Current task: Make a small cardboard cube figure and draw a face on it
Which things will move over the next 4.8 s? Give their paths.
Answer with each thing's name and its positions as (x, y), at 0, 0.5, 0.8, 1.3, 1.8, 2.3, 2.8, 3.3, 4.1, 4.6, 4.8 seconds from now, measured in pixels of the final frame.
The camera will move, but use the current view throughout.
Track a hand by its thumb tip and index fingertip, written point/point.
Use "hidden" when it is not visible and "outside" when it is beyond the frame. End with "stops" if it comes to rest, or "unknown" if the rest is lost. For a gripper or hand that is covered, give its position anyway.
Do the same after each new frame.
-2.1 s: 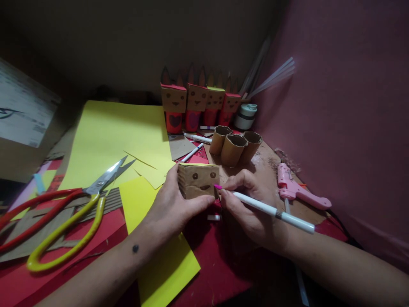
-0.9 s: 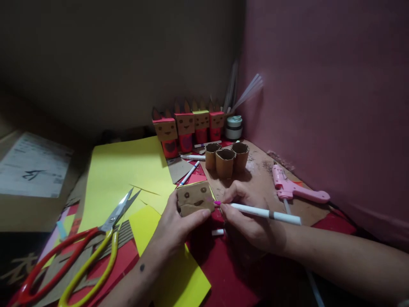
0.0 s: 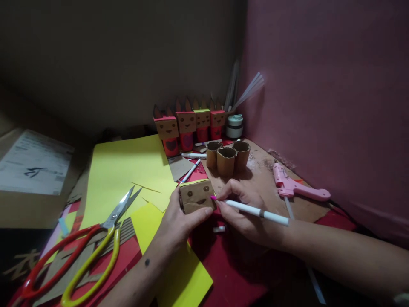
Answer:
cardboard cube head with yellow top: (197, 196) (197, 196) (198, 196) (196, 192) (196, 188) (200, 188) (202, 187) stops
white marker with pink tip: (251, 210) (251, 213) (259, 210) (257, 215) (273, 202) (242, 216) (249, 224) (247, 220) stops
left hand: (213, 204)/(198, 187) (214, 205)/(198, 187) (214, 205)/(198, 187) (211, 203)/(199, 182) (207, 200)/(200, 176) (209, 207)/(201, 179) (210, 207)/(205, 182) stops
right hand: (219, 205)/(223, 205) (221, 207)/(222, 207) (227, 206)/(226, 202) (224, 204)/(218, 205) (230, 191)/(226, 184) (207, 211)/(212, 211) (215, 212)/(221, 215) (214, 209)/(220, 211) (213, 209)/(218, 211) (213, 206)/(220, 209) (215, 206)/(222, 210)

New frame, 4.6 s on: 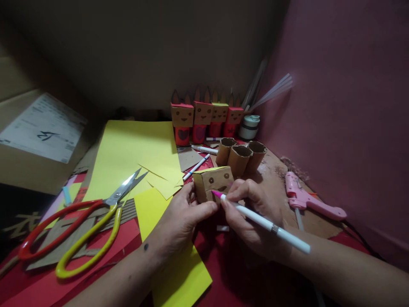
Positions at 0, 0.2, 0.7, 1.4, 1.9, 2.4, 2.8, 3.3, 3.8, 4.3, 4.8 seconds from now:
white marker with pink tip: (260, 220) (262, 221) (260, 219) (261, 219) (261, 215) (260, 216) (262, 215) (260, 216) (269, 209) (265, 214) (262, 214)
right hand: (224, 202)/(233, 207) (226, 202)/(234, 208) (223, 204)/(231, 209) (227, 203)/(235, 210) (228, 200)/(237, 205) (227, 203)/(235, 208) (228, 200)/(238, 206) (226, 201)/(235, 208) (230, 196)/(240, 202) (229, 200)/(240, 208) (226, 201)/(237, 206)

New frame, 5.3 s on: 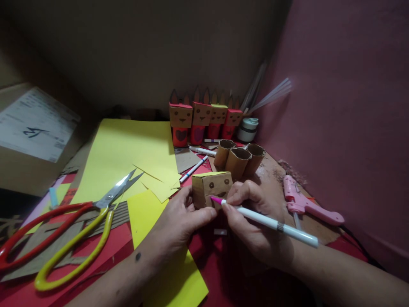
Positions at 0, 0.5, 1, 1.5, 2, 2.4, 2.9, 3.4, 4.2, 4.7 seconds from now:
white marker with pink tip: (264, 220) (264, 222) (262, 226) (262, 226) (263, 224) (261, 223) (266, 221) (264, 222) (263, 224) (272, 218)
right hand: (225, 204)/(237, 212) (226, 206)/(236, 211) (226, 208)/(233, 213) (227, 209)/(232, 215) (227, 207)/(234, 214) (226, 207)/(233, 214) (229, 206)/(237, 211) (227, 206)/(235, 212) (228, 207)/(236, 210) (234, 206)/(239, 204)

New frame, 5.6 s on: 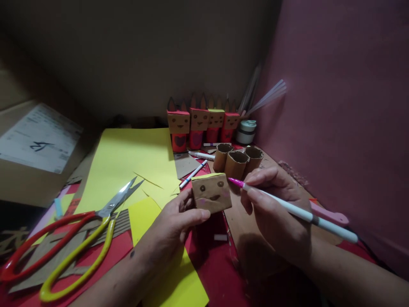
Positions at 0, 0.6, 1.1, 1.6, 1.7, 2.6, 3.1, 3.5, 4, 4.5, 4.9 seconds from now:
white marker with pink tip: (291, 208) (275, 215) (257, 227) (254, 227) (254, 227) (254, 227) (256, 227) (259, 228) (262, 227) (258, 228) (257, 225)
left hand: (214, 213)/(213, 180) (214, 208)/(213, 184) (216, 210)/(210, 182) (217, 213)/(211, 186) (217, 215)/(211, 185) (215, 217)/(211, 186) (216, 213)/(212, 189) stops
right hand: (245, 190)/(249, 188) (234, 202)/(241, 201) (220, 211)/(225, 215) (220, 210)/(223, 214) (219, 211)/(223, 215) (220, 211)/(224, 217) (222, 210)/(226, 215) (224, 209)/(228, 216) (224, 210)/(230, 216) (223, 212)/(228, 218) (221, 209)/(227, 214)

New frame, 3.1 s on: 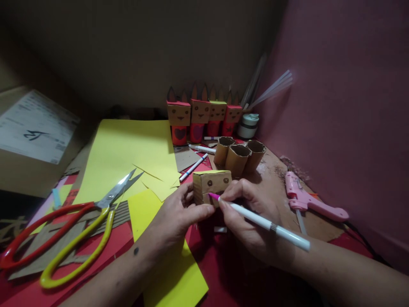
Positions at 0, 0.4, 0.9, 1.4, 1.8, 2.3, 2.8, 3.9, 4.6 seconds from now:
cardboard cube head with yellow top: (212, 187) (212, 187) (212, 187) (212, 188) (212, 187) (211, 182) (207, 178) (208, 185) (208, 185)
white marker with pink tip: (258, 220) (261, 220) (264, 220) (260, 221) (259, 218) (301, 195) (346, 168) hidden hidden
white cap of pink marker: (220, 229) (220, 229) (220, 229) (220, 229) (220, 229) (220, 229) (220, 229) (217, 223) (232, 216)
left hand: (217, 205)/(213, 182) (217, 205)/(213, 181) (217, 207)/(213, 182) (218, 208)/(213, 182) (217, 204)/(213, 182) (214, 200)/(211, 172) (210, 198)/(199, 170) (218, 223)/(216, 231) (239, 215)/(232, 219)
right hand: (223, 202)/(227, 208) (225, 202)/(230, 209) (225, 202)/(231, 208) (224, 204)/(229, 211) (223, 202)/(228, 207) (261, 165)/(252, 166) (282, 146)/(283, 145) (257, 186)/(261, 187) (256, 204)/(263, 204)

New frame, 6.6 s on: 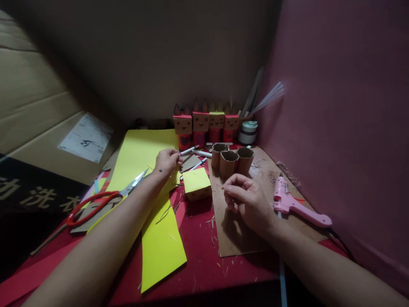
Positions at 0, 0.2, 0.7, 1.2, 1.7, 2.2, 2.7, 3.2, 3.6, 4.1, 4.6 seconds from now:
white marker with blue band: (196, 166) (196, 166) (199, 161) (176, 138) hidden hidden (234, 194) (237, 194) (240, 190) (236, 189) (227, 191)
white cap of blue marker: hidden hidden hidden (186, 163) (196, 174) (226, 228) (207, 191) (211, 204) (214, 208) (199, 224) (198, 224)
left hand: (185, 151)/(182, 150) (186, 152)/(183, 150) (200, 163)/(198, 159) (181, 145)/(181, 142) (217, 182)/(211, 181) (210, 196)/(214, 194) (210, 191)/(209, 198) (215, 205)/(216, 216) (219, 211)/(205, 228) (198, 218)/(194, 220) (201, 200)/(198, 175)
right hand: (223, 186)/(229, 191) (223, 186)/(229, 191) (221, 189)/(228, 195) (220, 188)/(224, 191) (220, 192)/(212, 176) (229, 179)/(224, 187) (226, 188)/(220, 186) (218, 187)/(217, 201) (219, 193)/(220, 206) (227, 179)/(225, 192) (227, 183)/(222, 189)

